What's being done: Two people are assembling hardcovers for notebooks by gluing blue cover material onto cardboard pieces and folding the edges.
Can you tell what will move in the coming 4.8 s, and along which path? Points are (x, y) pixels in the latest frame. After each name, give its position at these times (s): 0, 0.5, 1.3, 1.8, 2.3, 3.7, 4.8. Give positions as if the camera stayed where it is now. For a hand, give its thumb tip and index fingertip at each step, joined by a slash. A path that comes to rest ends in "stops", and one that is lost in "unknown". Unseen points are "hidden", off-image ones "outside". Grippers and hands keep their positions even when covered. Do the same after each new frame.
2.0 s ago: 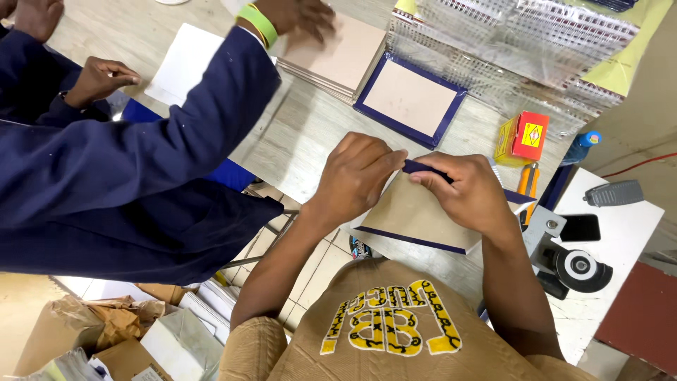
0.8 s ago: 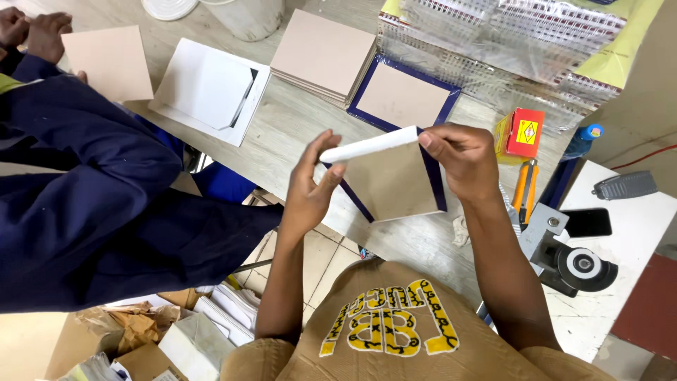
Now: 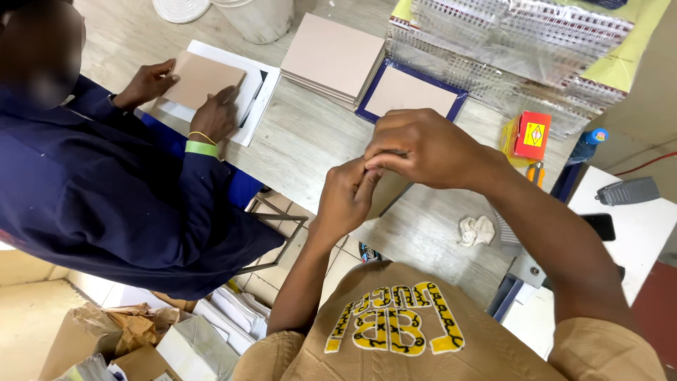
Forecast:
cardboard cover with blue folded edges: (387, 188) (366, 194) (376, 185) (377, 185) (381, 197) (383, 203) (376, 202)
crumpled white cloth: (476, 230) (476, 230) (476, 230) (476, 230) (476, 230) (476, 230) (345, 160)
left hand: (379, 167)/(380, 180) (354, 165)/(362, 160) (319, 143)/(345, 150) (327, 145)/(347, 160) (348, 146)/(363, 154) (371, 181)/(373, 161) (376, 181)/(368, 175)
right hand: (367, 164)/(365, 159) (349, 158)/(357, 155) (415, 183)/(423, 192) (414, 181)/(422, 188) (411, 151)/(405, 146) (395, 174)/(398, 159) (356, 165)/(356, 163)

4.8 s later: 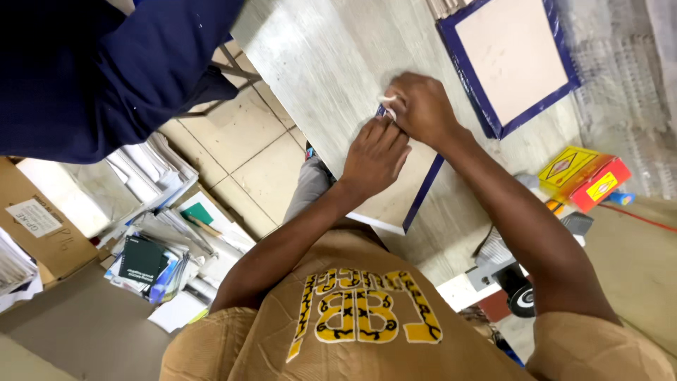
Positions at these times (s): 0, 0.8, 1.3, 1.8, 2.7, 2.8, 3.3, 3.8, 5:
cardboard cover with blue folded edges: (397, 178) (399, 175) (395, 179) (401, 183) (393, 181) (397, 178) (391, 174) (395, 178) (455, 225)
crumpled white cloth: (389, 105) (460, 170) (464, 206) (435, 138) (385, 117) (389, 116) (423, 124) (478, 217) hidden
left hand: (412, 152)/(405, 137) (410, 153)/(405, 129) (408, 145)/(421, 119) (405, 154)/(422, 137) (401, 167)/(402, 145) (401, 167)/(401, 145) (401, 166)/(403, 142) (411, 168)/(424, 121) (432, 231)/(417, 167)
right hand: (394, 110)/(396, 110) (459, 167)/(461, 165) (450, 210)/(458, 205) (431, 134)/(435, 129) (385, 115)/(382, 113) (392, 118)/(388, 115) (413, 127)/(416, 126) (472, 214)/(482, 223) (503, 153)/(482, 185)

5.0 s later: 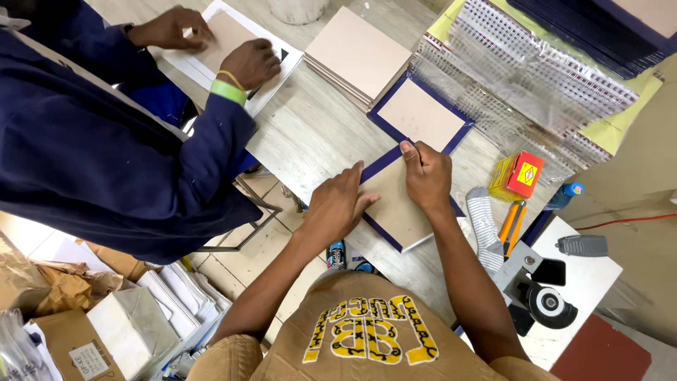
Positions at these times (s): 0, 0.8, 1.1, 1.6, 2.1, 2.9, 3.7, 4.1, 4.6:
cardboard cover with blue folded edges: (402, 198) (367, 165) (403, 158) (420, 219) (422, 223) (437, 221) (416, 206) (404, 198) (399, 207)
left hand: (380, 196)/(360, 164) (288, 176)/(313, 192) (308, 181)/(293, 158) (415, 174)/(404, 186) (402, 178)/(398, 184) (402, 180)/(406, 196) (415, 182)/(420, 187) (360, 186)/(371, 189) (395, 185)/(393, 200)
right hand: (407, 141)/(412, 171) (426, 188)/(408, 197) (446, 167)/(433, 177) (419, 186)/(412, 188) (417, 191)/(412, 195) (423, 192)/(421, 195) (420, 190)/(419, 192) (459, 170)/(456, 171) (397, 179)/(391, 164)

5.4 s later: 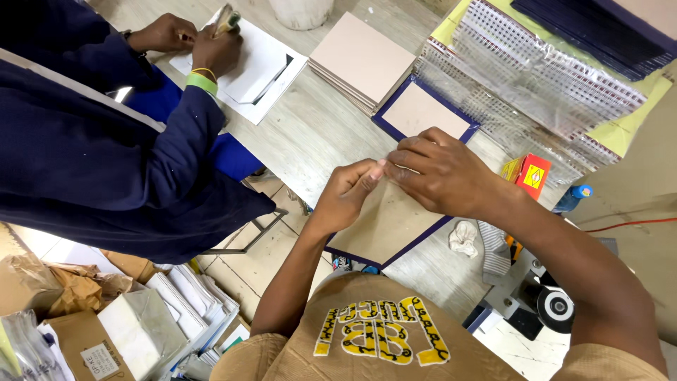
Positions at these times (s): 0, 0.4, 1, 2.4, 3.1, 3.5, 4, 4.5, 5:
cardboard cover with blue folded edges: (389, 219) (392, 213) (381, 236) (380, 236) (373, 237) (376, 235) (384, 230) (384, 237) (378, 245)
crumpled white cloth: (463, 238) (463, 238) (463, 238) (402, 187) (351, 191) (349, 192) (424, 202) (454, 213) (454, 213)
left hand: (378, 167)/(391, 184) (347, 158)/(363, 176) (361, 189)/(368, 191) (396, 218)/(383, 204) (379, 211)/(379, 211) (377, 210)/(378, 211) (382, 205)/(378, 187) (376, 187)/(375, 201) (352, 202)/(360, 207)
right hand: (391, 181)/(385, 168) (454, 172)/(444, 170) (414, 199)/(408, 194) (398, 199)/(400, 198) (355, 195)/(363, 197) (349, 193)/(355, 194) (419, 209)/(420, 211) (425, 200)/(432, 199) (408, 204)/(407, 225)

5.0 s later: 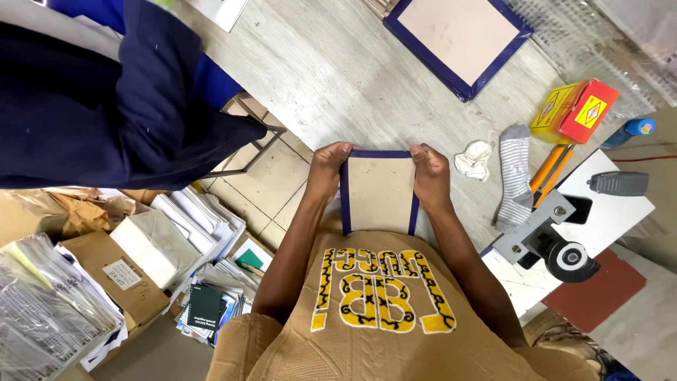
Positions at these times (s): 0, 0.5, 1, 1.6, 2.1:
cardboard cover with blue folded edges: (380, 193) (379, 193) (393, 187) (383, 183) (378, 179)
crumpled white cloth: (474, 160) (474, 160) (474, 160) (385, 140) (371, 139)
left hand: (351, 142)/(361, 148) (350, 160)/(361, 148) (372, 132)/(376, 150) (368, 157)/(365, 139) (369, 154)/(366, 144)
right hand: (419, 144)/(415, 169) (421, 144)/(419, 169) (446, 145)/(452, 144) (391, 137)/(393, 129) (370, 132)/(368, 135)

